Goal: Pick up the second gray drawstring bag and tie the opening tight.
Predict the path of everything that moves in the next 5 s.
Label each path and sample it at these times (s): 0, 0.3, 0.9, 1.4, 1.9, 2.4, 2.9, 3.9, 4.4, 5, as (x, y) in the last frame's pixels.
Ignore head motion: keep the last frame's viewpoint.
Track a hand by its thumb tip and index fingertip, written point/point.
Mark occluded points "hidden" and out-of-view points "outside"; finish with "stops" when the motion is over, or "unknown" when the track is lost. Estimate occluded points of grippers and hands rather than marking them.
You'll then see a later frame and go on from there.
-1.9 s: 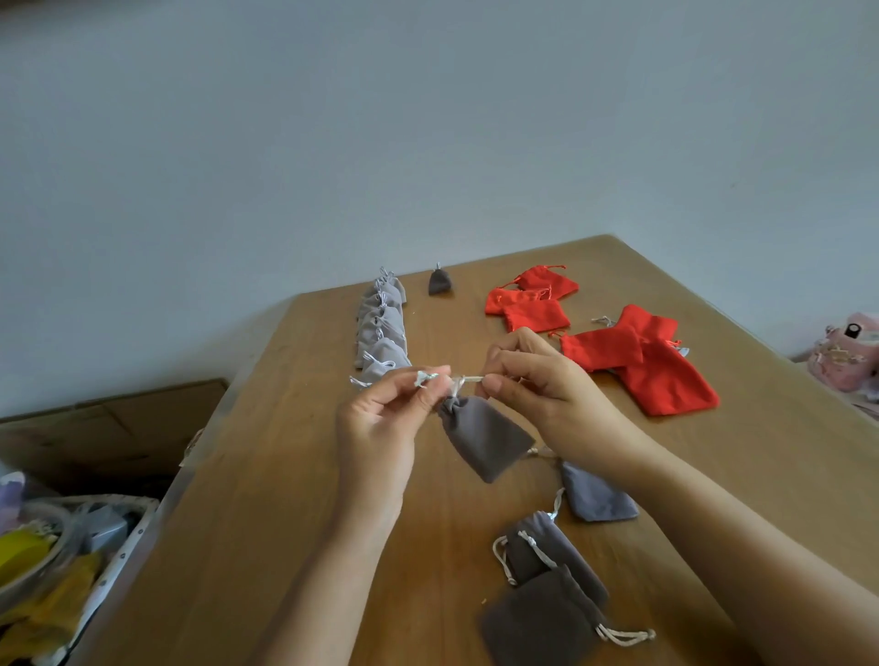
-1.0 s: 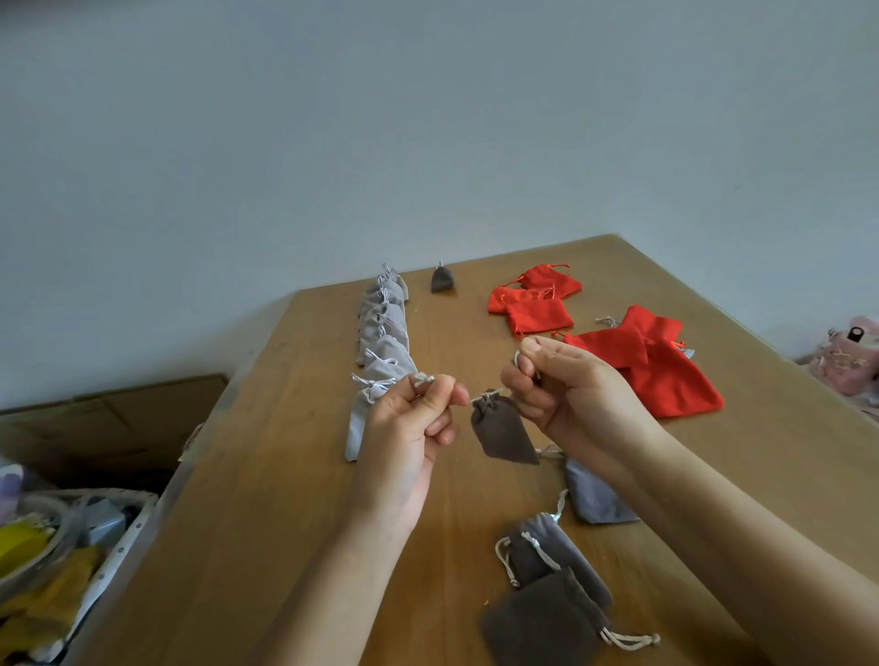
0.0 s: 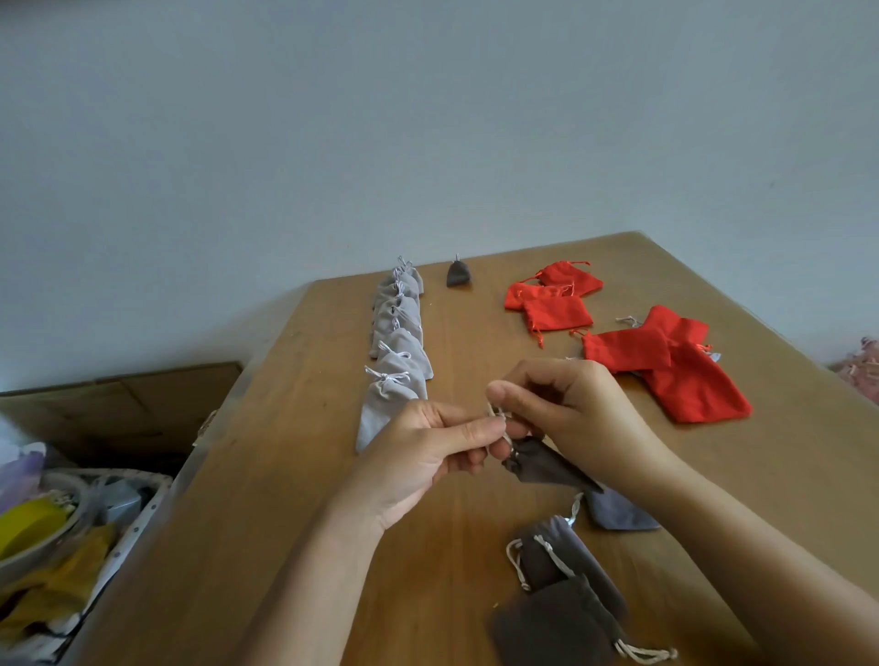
dark gray drawstring bag: (545, 466) (518, 441) (504, 425) (509, 436) (515, 436) (524, 431) (519, 426) (529, 454) (531, 459) (511, 440)
left hand: (509, 425)/(523, 432) (484, 401)/(500, 425) (478, 405)/(488, 404) (479, 418)/(473, 418) (481, 405)/(485, 398) (493, 423)/(505, 381) (506, 420)/(487, 409) (491, 420)/(481, 420) (495, 404)/(501, 388) (482, 398)/(454, 417)
right hand: (488, 385)/(498, 412) (483, 423)/(492, 357) (493, 388)/(508, 380) (497, 389)/(508, 381) (512, 384)/(514, 392) (509, 385)/(512, 377) (505, 390)/(501, 392) (497, 409)/(497, 409) (500, 420)/(506, 414) (489, 389)/(494, 400)

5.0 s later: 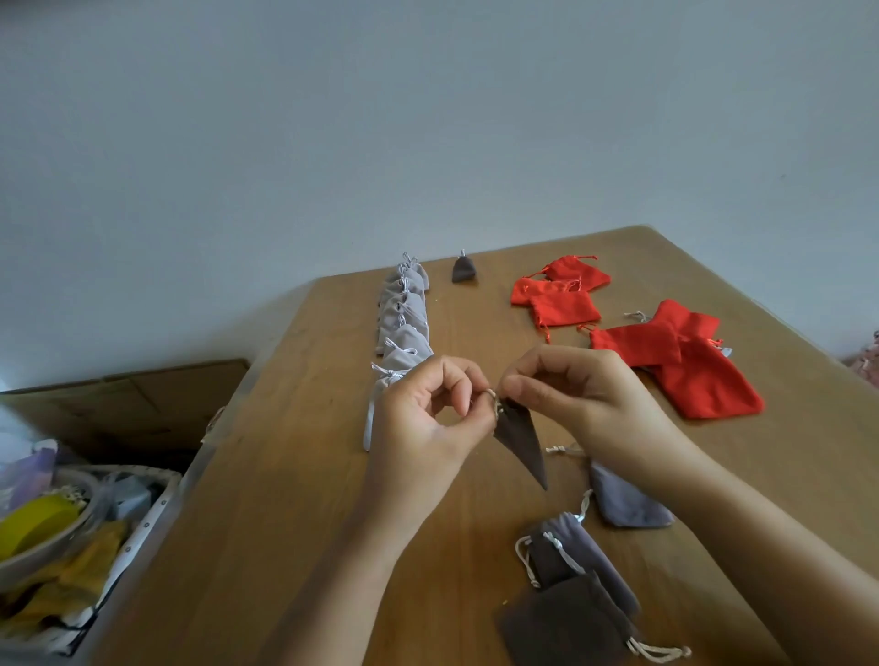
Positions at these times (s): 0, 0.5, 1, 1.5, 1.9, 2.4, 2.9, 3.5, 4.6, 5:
dark gray drawstring bag: (521, 438) (526, 456) (544, 476) (537, 467) (525, 451) (544, 453) (519, 430) (495, 446) (523, 446) (510, 447)
left hand: (490, 396)/(463, 415) (510, 398)/(487, 419) (523, 416)/(526, 402) (520, 444)/(468, 465) (517, 434)/(494, 430) (516, 430)/(524, 393) (476, 376)/(506, 375) (477, 409)/(481, 424) (490, 417)/(492, 405) (487, 391)/(492, 390)
right hand: (498, 387)/(502, 398) (522, 408)/(514, 410) (530, 424)/(532, 432) (543, 432)/(538, 421) (522, 409)/(521, 396) (517, 408)/(526, 396) (523, 381)/(551, 375) (495, 398)/(514, 419) (491, 398)/(535, 402) (492, 413)/(478, 381)

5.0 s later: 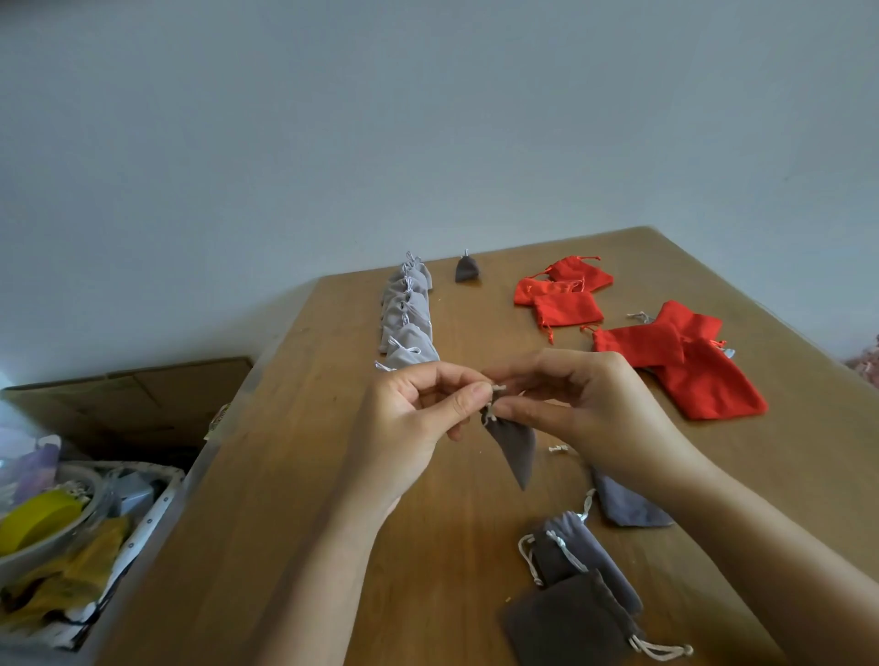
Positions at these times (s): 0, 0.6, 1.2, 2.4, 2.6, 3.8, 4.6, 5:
dark gray drawstring bag: (514, 444) (527, 425) (516, 436) (517, 424) (517, 424) (504, 357) (503, 348) (518, 385)
left hand: (491, 388)/(497, 387) (498, 389)/(501, 397) (494, 382)/(497, 381) (505, 397)/(507, 401) (499, 392)/(501, 392) (480, 387)/(484, 385) (499, 415)/(487, 392) (498, 424)/(451, 398)
right hand: (496, 411)/(482, 379) (505, 378)/(502, 375) (507, 380)/(505, 383) (501, 410)/(492, 406) (500, 403)/(507, 410) (496, 394)/(490, 389) (503, 397)/(490, 387) (492, 412)/(492, 380)

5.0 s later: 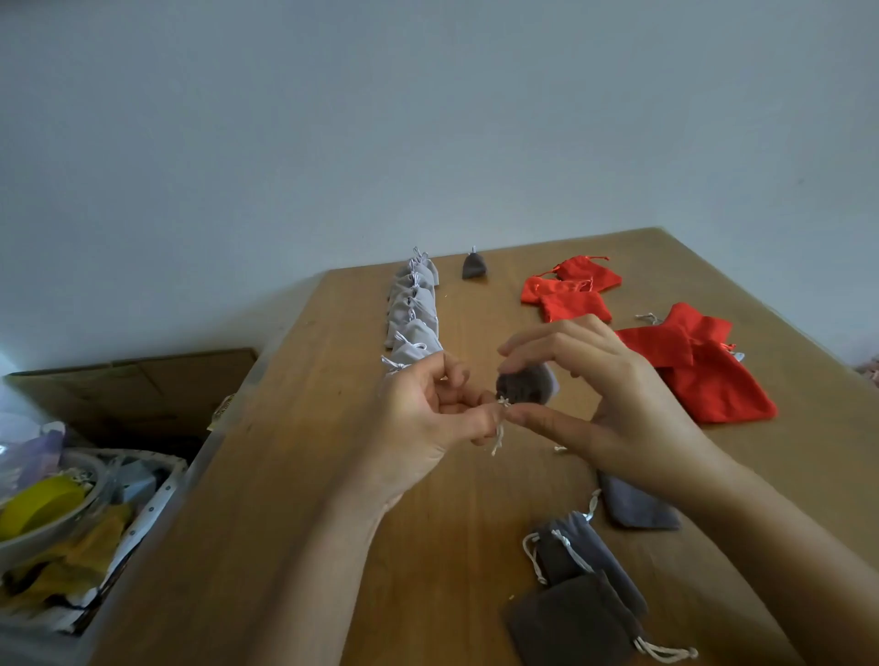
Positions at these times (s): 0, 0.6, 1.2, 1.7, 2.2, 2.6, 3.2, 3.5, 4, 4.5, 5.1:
dark gray drawstring bag: (529, 383) (526, 436) (530, 464) (574, 447) (530, 443) (519, 422) (541, 388) (517, 413) (513, 414) (532, 417) (510, 418)
left hand: (507, 422)/(460, 394) (514, 423)/(463, 414) (507, 415)/(453, 401) (526, 414)/(534, 389) (500, 379)/(503, 379) (440, 334)/(453, 352) (509, 377)/(510, 383) (493, 372)/(499, 371) (493, 375)/(506, 361) (509, 377)/(507, 388) (478, 358)/(488, 360)
right hand: (503, 409)/(502, 377) (514, 422)/(514, 408) (512, 417)/(523, 397) (526, 381)/(526, 372) (520, 377)/(502, 384) (502, 413)/(507, 395) (510, 396)/(521, 378) (512, 382)/(504, 372) (522, 383)/(518, 379) (532, 376)/(539, 379) (516, 378)/(516, 370)

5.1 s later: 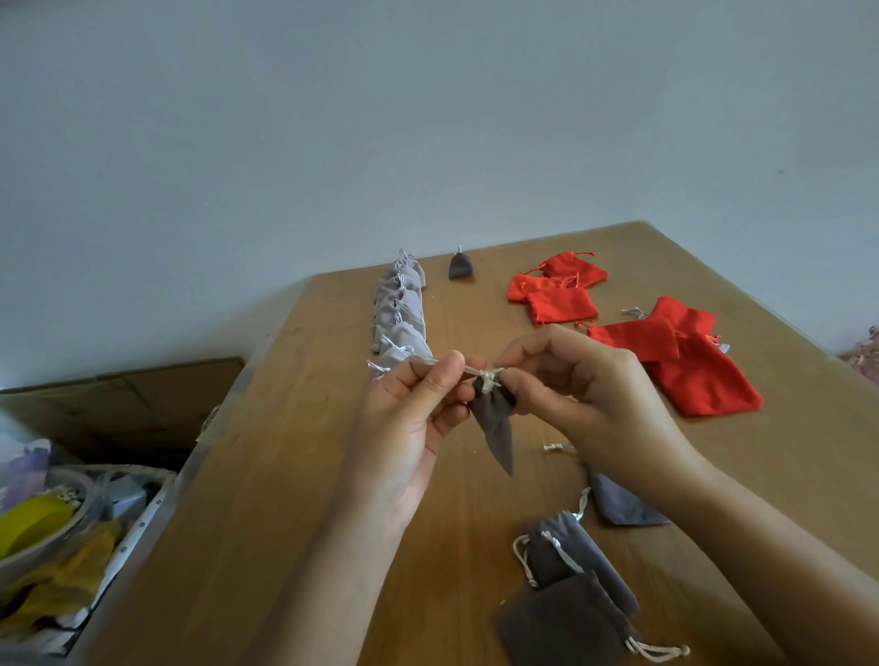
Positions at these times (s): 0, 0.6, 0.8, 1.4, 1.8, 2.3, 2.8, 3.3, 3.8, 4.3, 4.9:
dark gray drawstring bag: (494, 420) (489, 449) (500, 468) (491, 480) (505, 481) (508, 477) (512, 439) (492, 396) (500, 416) (492, 421) (518, 430)
left hand: (460, 361)/(471, 363) (470, 377)/(487, 379) (476, 400)/(491, 396) (486, 446)/(476, 449) (492, 450)/(477, 451) (499, 436)/(491, 451) (497, 401)/(486, 431) (493, 390)/(502, 413) (489, 386)/(497, 407) (485, 391)/(492, 409) (479, 409)/(482, 417)
right hand: (498, 380)/(499, 371) (493, 403)/(493, 405) (495, 411)/(499, 416) (477, 425)/(490, 434) (477, 423)/(477, 425) (478, 423)/(482, 416) (504, 413)/(491, 406) (502, 397)/(496, 396) (495, 400)/(488, 397) (489, 402)/(490, 398) (479, 419)/(474, 412)

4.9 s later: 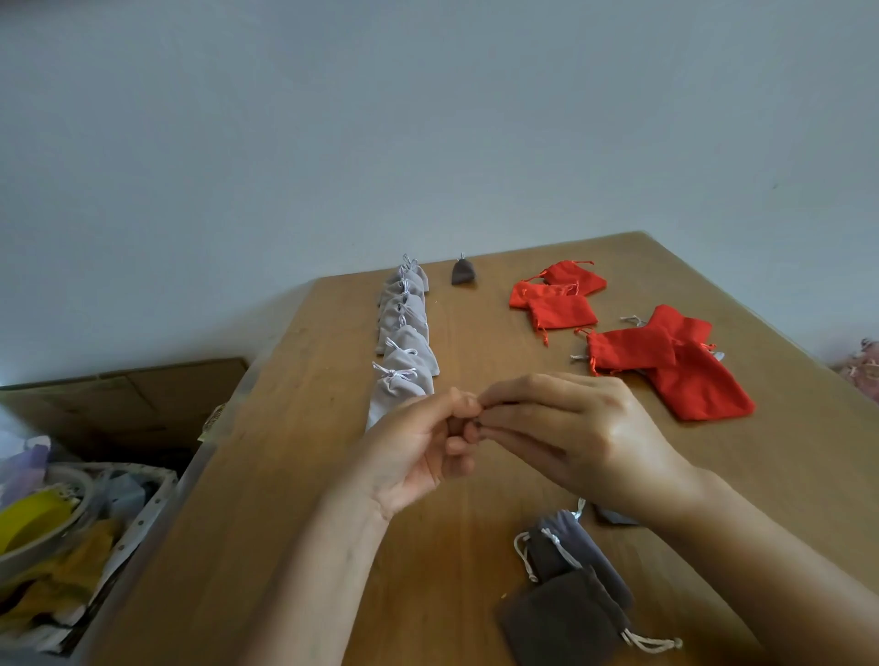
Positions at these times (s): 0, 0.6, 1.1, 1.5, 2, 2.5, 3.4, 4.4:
dark gray drawstring bag: (522, 430) (547, 438) (543, 461) (538, 468) (547, 502) (554, 507) (513, 402) (468, 272)
left hand: (485, 409)/(488, 417) (500, 415)/(495, 420) (503, 399)/(500, 399) (507, 396)/(507, 393) (528, 414)/(526, 409) (538, 426)/(521, 412) (518, 381)/(529, 401) (460, 282)/(464, 283)
right hand: (485, 419)/(480, 412) (498, 395)/(501, 419) (520, 402)/(509, 410) (522, 403)/(508, 405) (538, 432)/(528, 421) (529, 433)/(521, 422) (530, 349)/(531, 351) (582, 305)/(579, 297)

